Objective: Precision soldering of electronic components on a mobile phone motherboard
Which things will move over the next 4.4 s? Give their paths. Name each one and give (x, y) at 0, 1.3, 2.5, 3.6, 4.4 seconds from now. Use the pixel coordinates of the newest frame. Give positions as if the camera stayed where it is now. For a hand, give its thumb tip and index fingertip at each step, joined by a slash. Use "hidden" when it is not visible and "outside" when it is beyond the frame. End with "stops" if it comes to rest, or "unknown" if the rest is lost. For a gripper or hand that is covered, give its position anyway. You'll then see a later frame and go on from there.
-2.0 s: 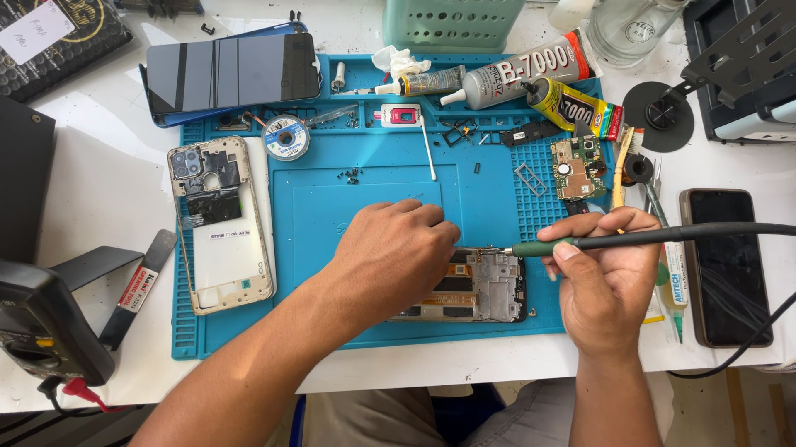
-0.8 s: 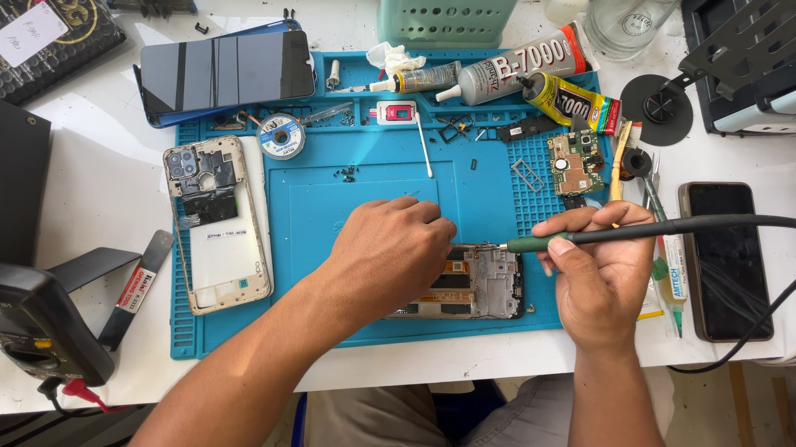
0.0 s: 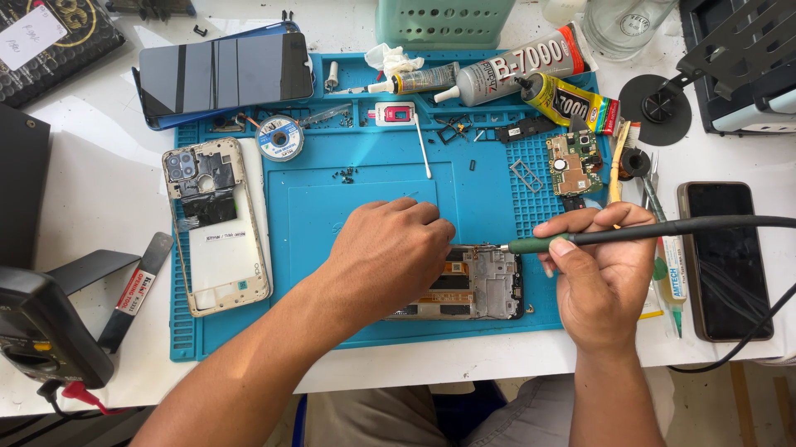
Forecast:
green and black soldering iron: (585, 238) (609, 249) (596, 250) stops
right hand: (558, 243)/(601, 226) (583, 251)/(630, 236) (561, 249)/(602, 235) stops

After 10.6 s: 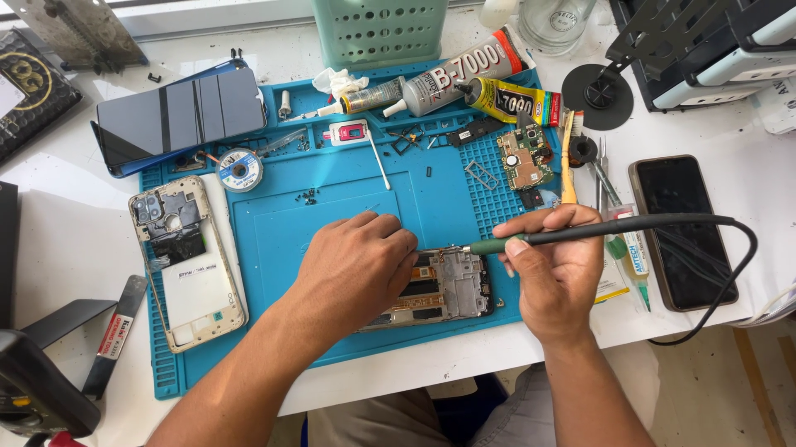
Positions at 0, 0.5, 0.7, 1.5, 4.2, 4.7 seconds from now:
green and black soldering iron: (546, 237) (564, 240) (583, 244) (605, 252) (591, 281) (613, 310)
opened phone chassis with orange flex cables: (417, 291) (420, 292) (423, 292) (423, 281) (437, 294) (437, 294)
right hand: (514, 241)/(548, 227) (533, 239)/(571, 229) (553, 242)/(592, 234) (576, 250)/(616, 243) (554, 270)/(601, 272) (556, 289)/(596, 292)

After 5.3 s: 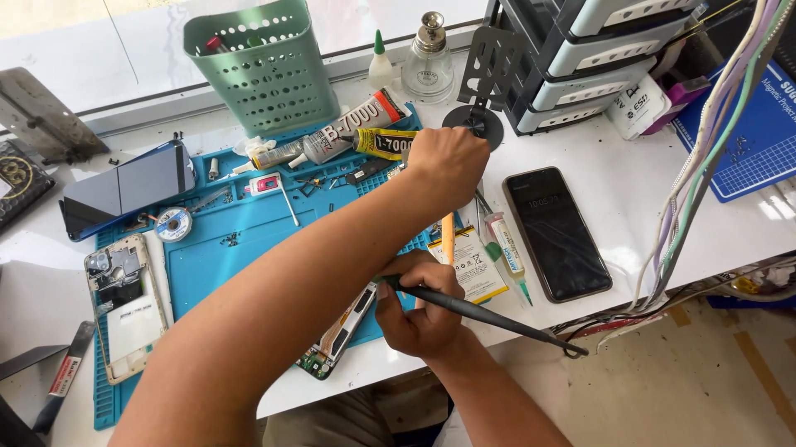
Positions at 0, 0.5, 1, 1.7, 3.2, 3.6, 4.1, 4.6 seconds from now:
green and black soldering iron: (445, 300) (441, 292) (447, 282) (438, 275) (423, 270) (417, 267) (413, 266) (419, 271)
small black spool of copper wire: hidden hidden (325, 220) (282, 244) (204, 230) (281, 254) (287, 250) (276, 260)
left hand: (459, 173)/(454, 176) (438, 163)/(445, 162) (305, 218)/(327, 212) (284, 227)/(304, 229) (218, 226)/(232, 228) (294, 251)/(297, 251) (299, 256)/(305, 242) (285, 265)/(297, 255)
right hand: (386, 279)/(405, 290) (391, 274)/(409, 283) (398, 270)/(426, 275) (399, 263)/(428, 268) (398, 263)/(429, 264) (392, 261)/(422, 262) (389, 261)/(419, 261) (388, 260)/(414, 267)

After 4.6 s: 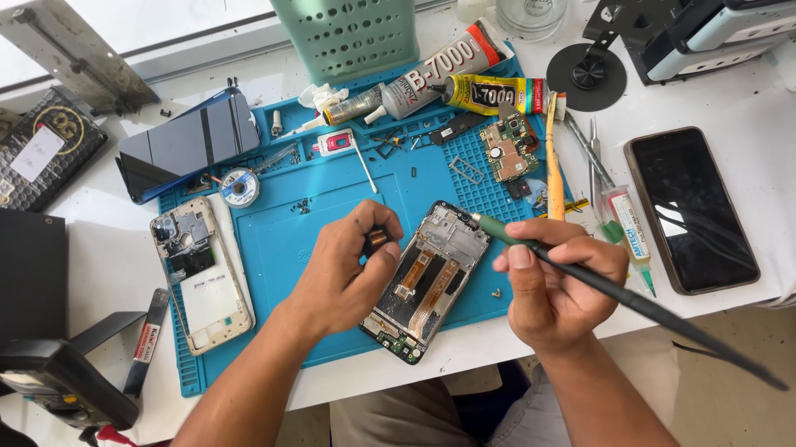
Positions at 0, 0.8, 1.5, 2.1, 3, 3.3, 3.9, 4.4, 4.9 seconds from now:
green and black soldering iron: (566, 267) (495, 274) (493, 260) (549, 249) (564, 238) stops
small black spool of copper wire: (377, 242) (404, 287) (398, 281) (374, 252) (369, 264) (376, 268) stops
left hand: (387, 247)/(400, 236) (446, 294)/(437, 280) (447, 280)/(449, 270) (409, 234)/(412, 237) (410, 253)/(410, 245) (414, 261)/(416, 249) stops
right hand: (520, 250)/(557, 262) (458, 281)/(451, 275) (456, 267)/(451, 263) (520, 240)/(561, 245) (566, 233)/(592, 223) stops

